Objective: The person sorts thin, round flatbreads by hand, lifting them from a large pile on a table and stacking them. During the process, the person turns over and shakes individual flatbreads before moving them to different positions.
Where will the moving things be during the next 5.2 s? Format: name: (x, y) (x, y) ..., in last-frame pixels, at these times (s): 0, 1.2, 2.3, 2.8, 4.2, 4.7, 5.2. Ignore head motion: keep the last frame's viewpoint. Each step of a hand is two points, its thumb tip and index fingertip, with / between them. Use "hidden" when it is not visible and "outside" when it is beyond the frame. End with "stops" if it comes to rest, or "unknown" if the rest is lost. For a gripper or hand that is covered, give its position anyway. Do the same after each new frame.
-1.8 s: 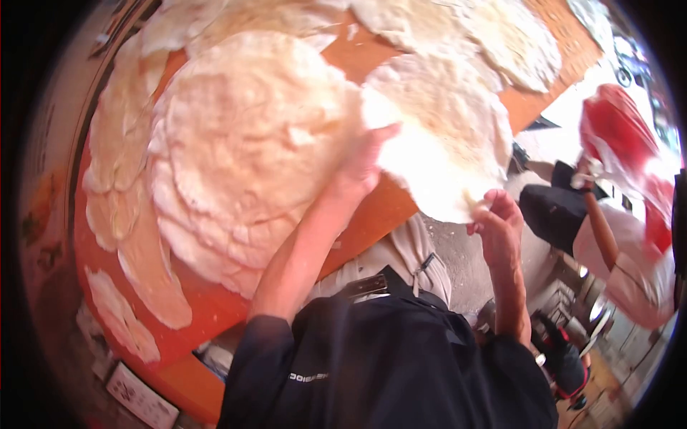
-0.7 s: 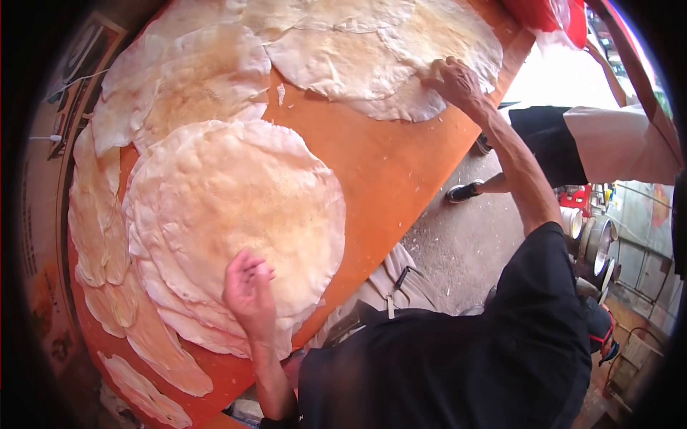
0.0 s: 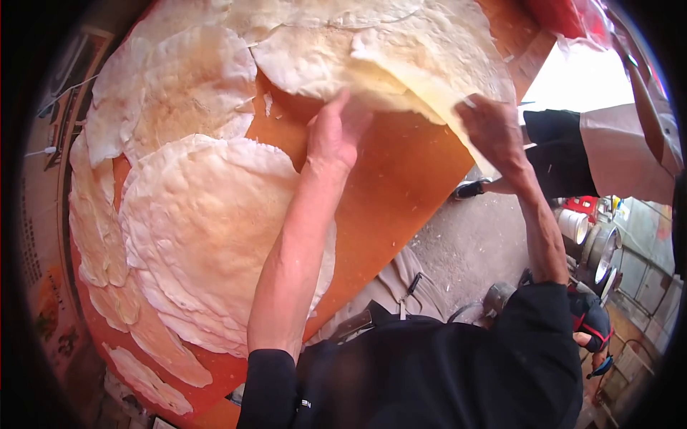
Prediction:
large thin flatbread: (413, 80) (228, 244) (208, 319) (252, 309) (231, 298) stops
round pale flatbread: hidden (466, 102) (167, 210) stops
round wrinkled flatbread: hidden hidden (223, 419) (223, 419) (362, 78) (430, 107) (313, 332)
left hand: (345, 88)/(346, 94) (153, 347)/(144, 323) (181, 397)/(167, 384) (211, 377)/(201, 365) (273, 316)/(251, 300) (272, 317)/(252, 301) (265, 326)/(243, 315)
right hand: (465, 106)/(470, 113) (569, 151)/(563, 127) (245, 372)/(229, 356) (267, 376)/(244, 360) (431, 78)/(430, 83) (502, 142)/(495, 138) unknown

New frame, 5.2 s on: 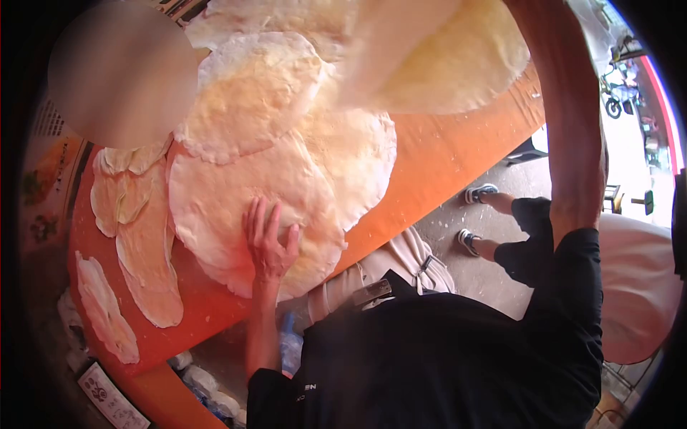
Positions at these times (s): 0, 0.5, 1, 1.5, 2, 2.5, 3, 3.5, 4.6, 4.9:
round wrinkled flatbread: (440, 54) (345, 136) (345, 136) (345, 136) (345, 136) (345, 136) (345, 136) (345, 136) hidden hidden
round golden flatbread: (311, 21) (311, 21) (290, 21) (161, 84) (230, 158) (230, 158) (230, 158) (230, 158) hidden hidden
large thin flatbread: hidden hidden hidden (171, 15) (171, 15) outside outside (162, 5) (208, 193) (208, 193)
small pale flatbread: hidden hidden hidden outside outside outside outside outside (214, 105) (215, 120)
left hand: (290, 226)/(276, 204) (194, 257)/(185, 257) (195, 256)/(189, 258) (195, 257)/(189, 255) (193, 256)/(186, 256) (194, 256)/(188, 258) (193, 253)/(187, 255) (195, 255)/(187, 255) (196, 256)/(189, 256) (179, 266)/(165, 263)
right hand: outside (392, 61)/(397, 55) outside unknown

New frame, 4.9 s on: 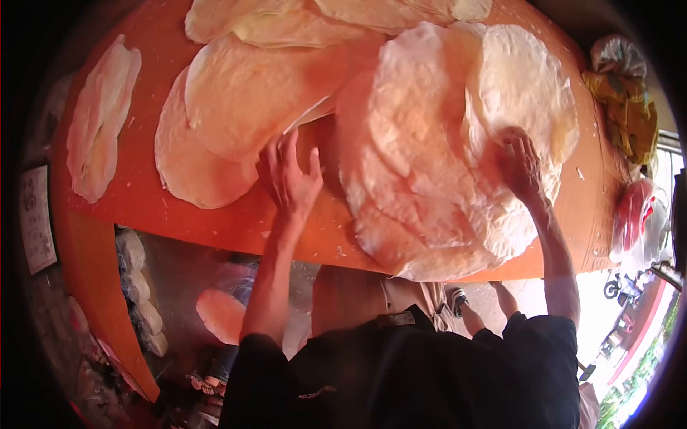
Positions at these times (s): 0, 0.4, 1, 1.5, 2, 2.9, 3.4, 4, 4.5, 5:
smooth round flatbread: (263, 91) (254, 91) (239, 75) (206, 73) (226, 117) (500, 138) (542, 214) (586, 276) stops
smooth round flatbread: (193, 166) (193, 166) (193, 166) (193, 166) (193, 166) (223, 120) (174, 117) (508, 213) (478, 204) (483, 218)
left hand: (317, 152)/(299, 131) (290, 132)/(284, 99) (233, 94)/(235, 78) (179, 135)/(181, 120) (241, 199)/(240, 173) (188, 175)/(189, 176) unknown
right hand: (503, 152)/(506, 137) (503, 152)/(508, 138) (486, 166)/(493, 156) (315, 119)/(308, 129) (301, 119)/(294, 131) (457, 214)/(457, 195) (451, 239)/(466, 222) (533, 278)/(524, 248) (536, 271)/(551, 251) (396, 235)/(420, 216)

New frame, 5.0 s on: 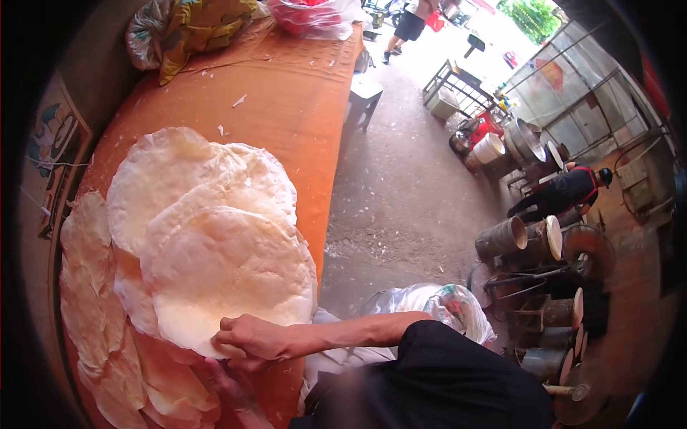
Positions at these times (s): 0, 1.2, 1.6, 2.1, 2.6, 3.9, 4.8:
smooth round flatbread: (231, 279) (223, 312) (232, 300) (219, 312) (179, 314) hidden hidden
thin translucent flatbread: hidden (222, 258) (254, 130) (224, 196) (222, 236) (216, 275) (216, 275)
round golden flatbread: (119, 399) (119, 399) (119, 399) (119, 399) (119, 399) (120, 395) outside
round thin flatbread: hidden hidden (165, 380) (165, 380) (165, 380) (165, 380) (198, 397)
left hand: (206, 361)/(204, 340) (214, 371)/(211, 361) (217, 373)/(210, 368) (221, 377)/(213, 367) (206, 357)/(200, 348) (136, 364)/(127, 359) outside
right hand: (235, 367)/(224, 346) (244, 225)/(246, 224) (245, 19)/(244, 21) (219, 266)/(215, 249) (157, 190)/(155, 194) (183, 211)/(181, 184) (198, 394)/(202, 390)

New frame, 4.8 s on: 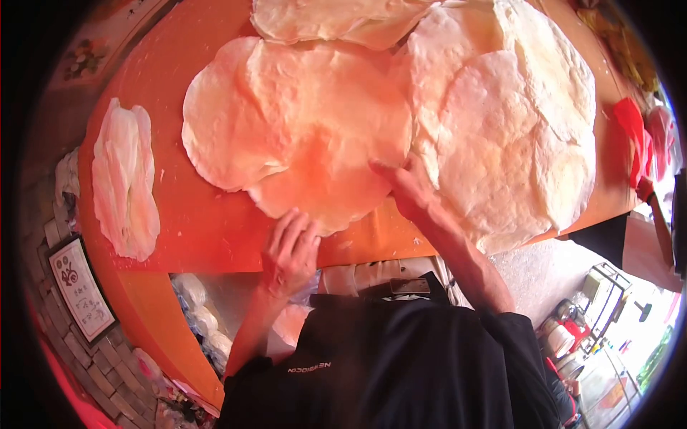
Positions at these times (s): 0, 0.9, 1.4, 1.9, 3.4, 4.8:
round golden flatbread: (247, 113) (247, 113) (298, 154) (295, 172) (325, 169) (183, 97)
round thin flatbread: (338, 145) (395, 153) (349, 242) (387, 176) (480, 82) (486, 65)
left hand: (310, 235)/(312, 224) (315, 220)/(324, 212) (267, 232)/(282, 214) (267, 230)/(278, 209) (278, 251)/(278, 217) (151, 46)/(170, 22)
right hand: (376, 158)/(368, 155) (303, 197)/(288, 174) (342, 223)/(335, 219) (302, 238)/(304, 224) (454, 143)/(474, 120) (535, 125)/(531, 129)

